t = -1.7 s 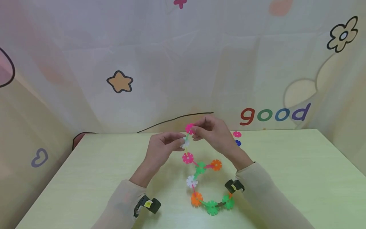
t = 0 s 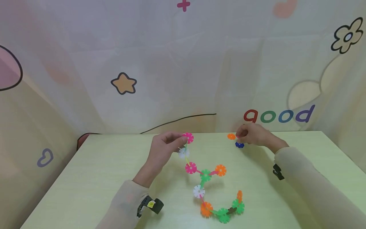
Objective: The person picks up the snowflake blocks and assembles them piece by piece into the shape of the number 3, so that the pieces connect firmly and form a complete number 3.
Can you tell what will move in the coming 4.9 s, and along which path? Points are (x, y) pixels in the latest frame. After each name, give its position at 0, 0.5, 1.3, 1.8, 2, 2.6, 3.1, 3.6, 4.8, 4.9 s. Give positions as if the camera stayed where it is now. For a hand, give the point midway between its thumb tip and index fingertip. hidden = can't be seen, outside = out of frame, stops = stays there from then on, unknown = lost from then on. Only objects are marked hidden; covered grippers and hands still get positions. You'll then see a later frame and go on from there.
blue snowflake block: (240, 144) (239, 144) (205, 128) (197, 133) (197, 133) (197, 136) (192, 139) stops
orange snowflake block: (232, 136) (232, 136) (232, 136) (232, 136) (232, 136) (232, 136) (232, 136) (232, 136) (227, 134) (223, 130)
right hand: (235, 139) (236, 143) (209, 128) (202, 134) (201, 133) (199, 136) (197, 137) (223, 124) (225, 132) (222, 129)

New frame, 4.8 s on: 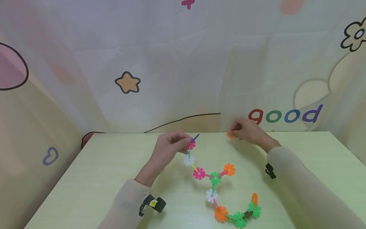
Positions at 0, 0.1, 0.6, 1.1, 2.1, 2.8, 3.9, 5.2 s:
pink snowflake block: (191, 144) (191, 144) (192, 144) (192, 144) (192, 145) (192, 144) (191, 144) (185, 155)
blue snowflake block: (195, 137) (195, 138) (195, 137) (195, 137) (195, 138) (195, 138) (194, 139) (188, 148)
orange snowflake block: (231, 134) (227, 130) (217, 119) (209, 125) (203, 129) (202, 131) (200, 132) (193, 140)
right hand: (230, 132) (227, 128) (219, 119) (212, 123) (206, 128) (205, 129) (203, 131) (223, 115)

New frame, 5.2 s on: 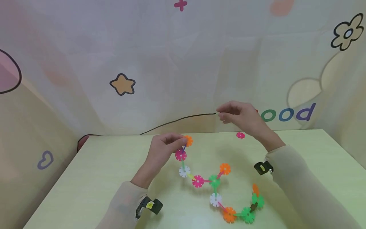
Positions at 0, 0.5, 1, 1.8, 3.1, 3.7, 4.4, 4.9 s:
pink snowflake block: (241, 135) (241, 135) (239, 135) (240, 137) (206, 126) (195, 136) (194, 138) (193, 138)
right hand: (218, 115) (233, 126) (235, 132) (237, 136) (208, 126) (199, 137) stops

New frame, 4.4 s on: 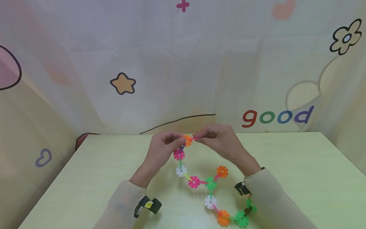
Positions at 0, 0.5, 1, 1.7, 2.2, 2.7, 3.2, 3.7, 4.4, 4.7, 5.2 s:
multicolored snowflake block assembly: (210, 184) (211, 184) (207, 177) (206, 175) (208, 169) (207, 154) (212, 149) (209, 149) stops
pink snowflake block: (179, 154) (180, 154) (176, 151) (175, 149) (174, 147) (173, 140) hidden hidden (179, 141) stops
blue snowflake block: (182, 148) (182, 149) (178, 145) (177, 144) (176, 141) (173, 137) (176, 135) (177, 136) (178, 144) stops
orange snowflake block: (188, 141) (188, 141) (184, 137) (182, 137) (179, 134) (174, 131) (175, 133) (175, 139) (177, 149) stops
pink snowflake block: (195, 138) (194, 138) (191, 135) (190, 133) (187, 131) (180, 129) (180, 133) (179, 141) (180, 152) stops
left hand: (187, 138) (187, 138) (183, 136) (182, 134) (180, 132) (175, 132) (177, 133) (177, 137) (176, 146) (176, 143) (184, 149)
right hand: (197, 139) (198, 137) (225, 141) (240, 181) (241, 171) (242, 155) (239, 151) (232, 159) (224, 168) (225, 161) (224, 141)

